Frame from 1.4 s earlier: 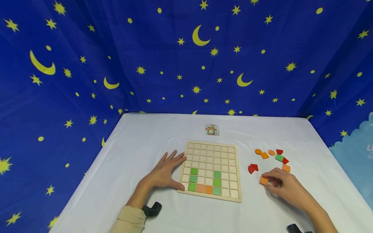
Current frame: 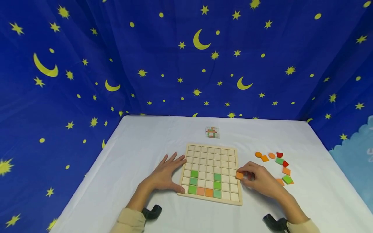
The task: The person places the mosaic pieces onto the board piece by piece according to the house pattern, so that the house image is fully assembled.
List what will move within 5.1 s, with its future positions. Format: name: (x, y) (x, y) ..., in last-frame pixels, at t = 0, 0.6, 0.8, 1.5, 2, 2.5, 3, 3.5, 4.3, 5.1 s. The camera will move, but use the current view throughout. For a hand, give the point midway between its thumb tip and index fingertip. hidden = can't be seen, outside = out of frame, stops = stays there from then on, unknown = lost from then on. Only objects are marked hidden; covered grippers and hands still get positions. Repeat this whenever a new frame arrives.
orange square tile: (240, 175) (232, 173) (229, 171) (217, 168) stops
red quarter-circle tile: hidden hidden hidden hidden hidden hidden hidden (251, 172) (249, 170) (244, 169)
right hand: (238, 176) (231, 173) (228, 171) (217, 168) (217, 169) (225, 168) (239, 170) (249, 173) (250, 170) (240, 171)

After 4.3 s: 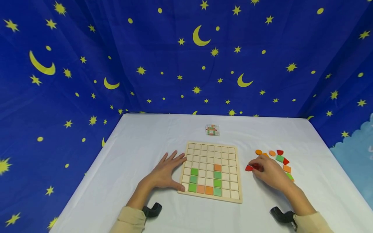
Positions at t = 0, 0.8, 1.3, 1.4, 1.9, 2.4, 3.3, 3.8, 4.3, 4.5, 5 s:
red quarter-circle tile: (249, 168) (244, 167) (239, 167) (238, 167) (230, 167) (224, 168) stops
right hand: (250, 168) (240, 169) (236, 167) (234, 167) (226, 168) (221, 168) (232, 167) (250, 169) (263, 171) (268, 173) (277, 180)

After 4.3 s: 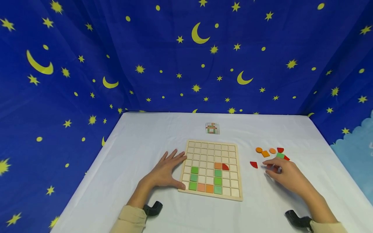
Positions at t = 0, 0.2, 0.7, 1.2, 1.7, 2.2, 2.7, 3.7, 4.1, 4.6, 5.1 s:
orange square tile: hidden hidden (281, 177) (279, 176) (268, 171) (256, 170) (247, 169) (235, 169) (229, 168) (223, 166) (216, 165)
right hand: (263, 169) (268, 171) (277, 178) (276, 178) (265, 172) (254, 171) (245, 170) (233, 170) (227, 169) (221, 168) (214, 165)

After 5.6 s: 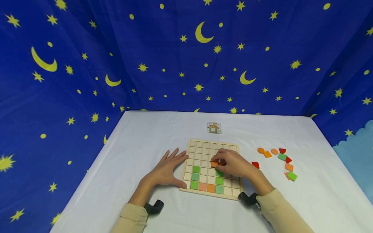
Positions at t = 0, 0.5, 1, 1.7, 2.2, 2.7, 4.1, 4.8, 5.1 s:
orange square tile: (289, 167) (289, 167) (289, 167) (289, 167) (289, 167) hidden (285, 165) (276, 165) (269, 165)
right hand: (212, 165) (209, 165) (211, 164) (231, 159) (247, 159) (266, 161) (285, 167) (274, 166) (268, 165)

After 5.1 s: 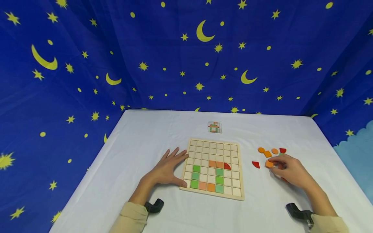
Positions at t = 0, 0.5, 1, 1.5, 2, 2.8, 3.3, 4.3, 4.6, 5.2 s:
orange square tile: (269, 164) (259, 162) (251, 161) (243, 161) (237, 160) (229, 160) (225, 158) (214, 160) (210, 161) (206, 162)
right hand: (268, 165) (258, 164) (250, 163) (242, 162) (236, 161) (228, 160) (224, 159) (212, 161) (209, 162) (204, 163)

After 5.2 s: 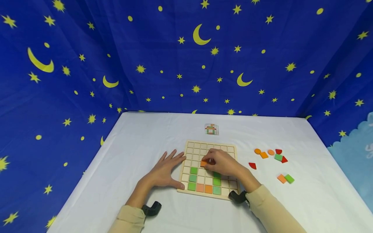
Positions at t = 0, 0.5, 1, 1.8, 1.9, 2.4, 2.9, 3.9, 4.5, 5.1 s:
salmon-orange square tile: (282, 179) (282, 179) (282, 179) (282, 179) (282, 179) hidden hidden (281, 178) (280, 178) (274, 178)
right hand: (201, 165) (200, 166) (200, 167) (224, 169) (229, 169) (254, 172) (276, 176) (281, 181) (280, 180) (273, 180)

